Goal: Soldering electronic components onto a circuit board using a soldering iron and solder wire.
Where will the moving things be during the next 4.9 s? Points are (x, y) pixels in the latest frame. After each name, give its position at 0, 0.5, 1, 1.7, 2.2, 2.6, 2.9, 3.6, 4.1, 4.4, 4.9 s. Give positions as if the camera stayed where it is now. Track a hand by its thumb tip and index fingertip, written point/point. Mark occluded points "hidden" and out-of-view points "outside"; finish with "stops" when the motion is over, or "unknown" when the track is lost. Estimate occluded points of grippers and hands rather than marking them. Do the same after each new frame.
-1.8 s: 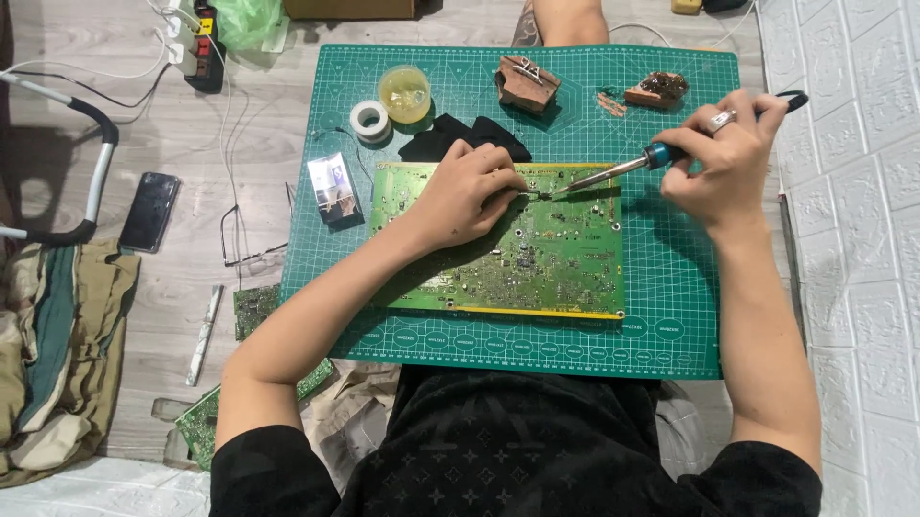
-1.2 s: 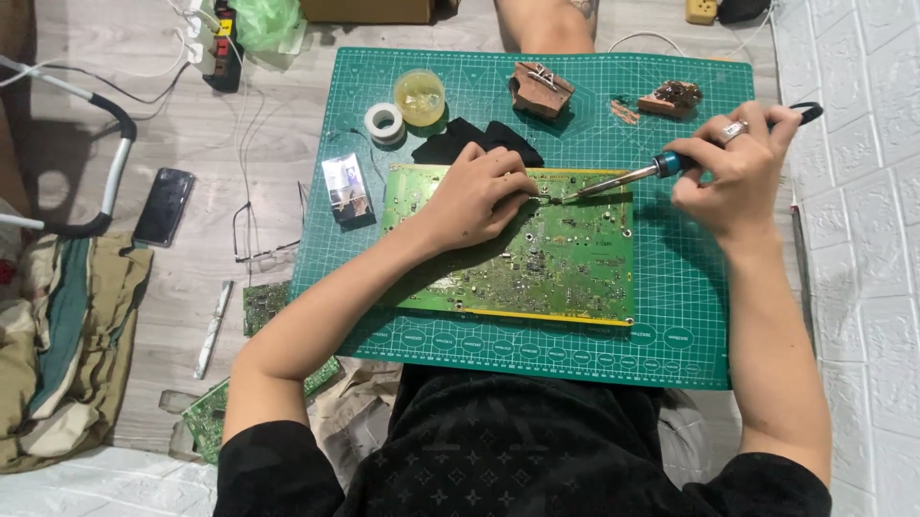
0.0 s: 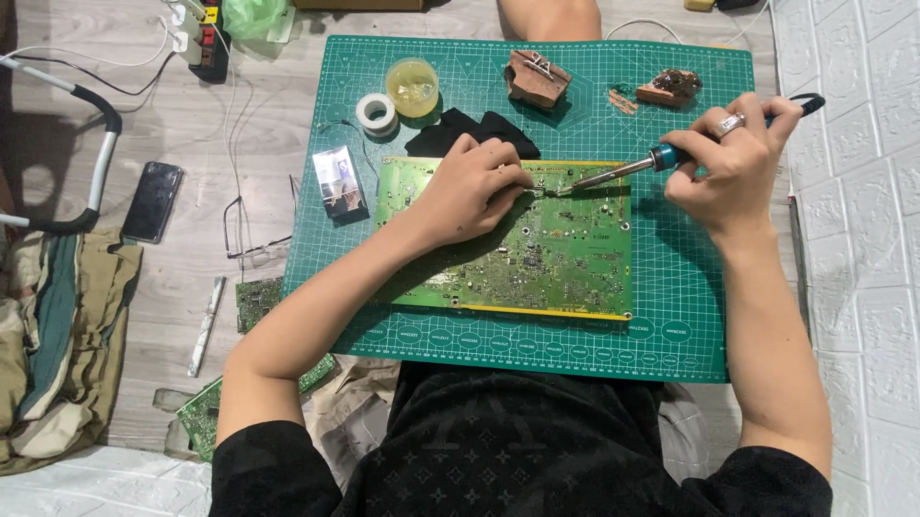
soldering iron with blue and black handle: (664, 157) (665, 157) (669, 152) (651, 124) (640, 130) (641, 129) (639, 128) (641, 129) (642, 124) (680, 104) (656, 140)
metal tweezers: (526, 190) (524, 188) (523, 189) (526, 187) (526, 184) (530, 186) (530, 186) (534, 182) (531, 177) (522, 172) (520, 157)
left hand: (516, 192)/(525, 184) (516, 191)/(525, 184) (515, 190)/(523, 183) (519, 192)/(531, 182) (526, 186)/(527, 182) (526, 188)/(528, 183) (524, 187)/(528, 182) (525, 177)/(532, 175) (523, 173)/(529, 171) (515, 173)/(524, 165) (510, 157)/(516, 152)
right hand: (691, 161)/(661, 137) (692, 161)/(663, 137) (699, 155)/(667, 140) (677, 149)/(672, 120) (654, 152)/(655, 128) (654, 155)/(658, 127) (651, 155)/(656, 127) (649, 156)/(655, 126) (656, 150)/(658, 125) (702, 129)/(700, 98) (690, 127)/(662, 123)

